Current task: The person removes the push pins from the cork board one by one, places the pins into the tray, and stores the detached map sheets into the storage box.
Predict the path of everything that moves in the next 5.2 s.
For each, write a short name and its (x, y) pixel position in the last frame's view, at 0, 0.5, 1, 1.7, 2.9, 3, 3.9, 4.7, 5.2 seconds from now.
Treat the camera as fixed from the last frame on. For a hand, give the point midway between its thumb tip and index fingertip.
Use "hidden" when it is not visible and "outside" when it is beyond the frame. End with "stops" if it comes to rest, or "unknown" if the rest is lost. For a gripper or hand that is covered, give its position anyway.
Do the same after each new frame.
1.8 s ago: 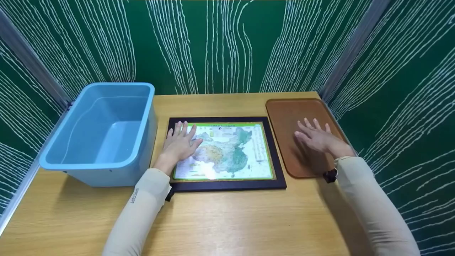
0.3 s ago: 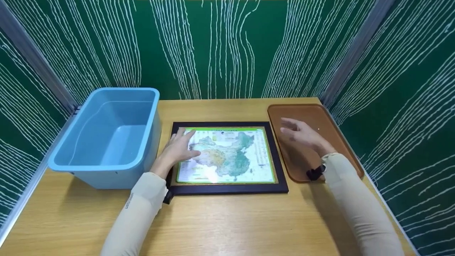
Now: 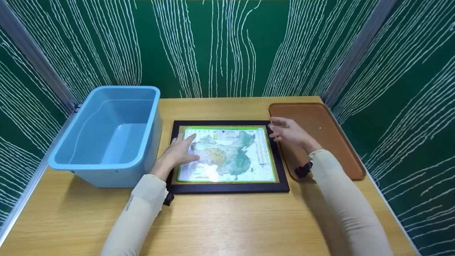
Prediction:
left hand: (207, 144) (211, 147) (204, 150) (205, 153) stops
right hand: (279, 122) (259, 127) (239, 131) (233, 130) stops

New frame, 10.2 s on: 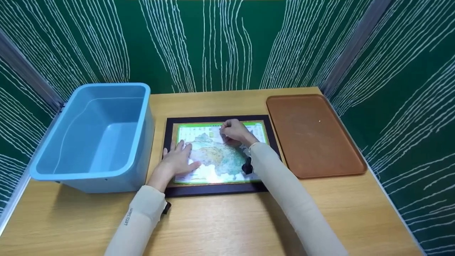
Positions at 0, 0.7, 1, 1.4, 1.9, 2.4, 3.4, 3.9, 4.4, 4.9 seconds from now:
small dark push pin: (221, 129) (222, 128) (223, 129) (228, 129) (241, 127) (264, 124) (312, 128) stops
right hand: (230, 130) (231, 129) (231, 133) (235, 133) (248, 129) (272, 123) (319, 126) (320, 129) stops

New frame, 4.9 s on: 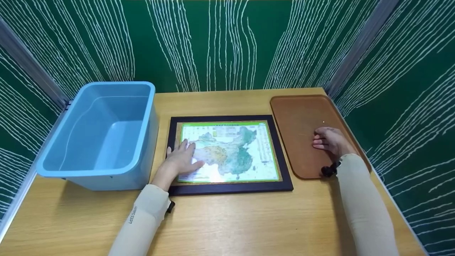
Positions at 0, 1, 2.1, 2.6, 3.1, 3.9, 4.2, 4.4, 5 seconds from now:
right hand: (323, 130) (324, 131) (326, 125) (314, 126) (300, 131) (286, 137) stops

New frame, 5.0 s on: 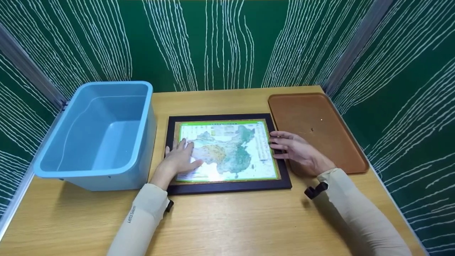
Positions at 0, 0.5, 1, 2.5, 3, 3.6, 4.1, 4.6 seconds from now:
green-bordered map sheet: (225, 149) (225, 149) (226, 148) (226, 148) (228, 145) (228, 140) (229, 141) (226, 148)

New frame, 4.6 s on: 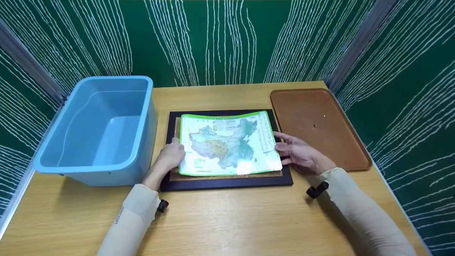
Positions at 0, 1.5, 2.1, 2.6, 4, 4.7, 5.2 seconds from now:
green-bordered map sheet: (227, 144) (229, 143) (229, 145) (227, 140) (216, 128) (200, 121) (186, 114)
left hand: (188, 139) (191, 134) (197, 131) (196, 130) (177, 123) (157, 115) (141, 114)
right hand: (282, 138) (282, 137) (278, 140) (277, 137) (274, 126) (265, 120) (257, 114)

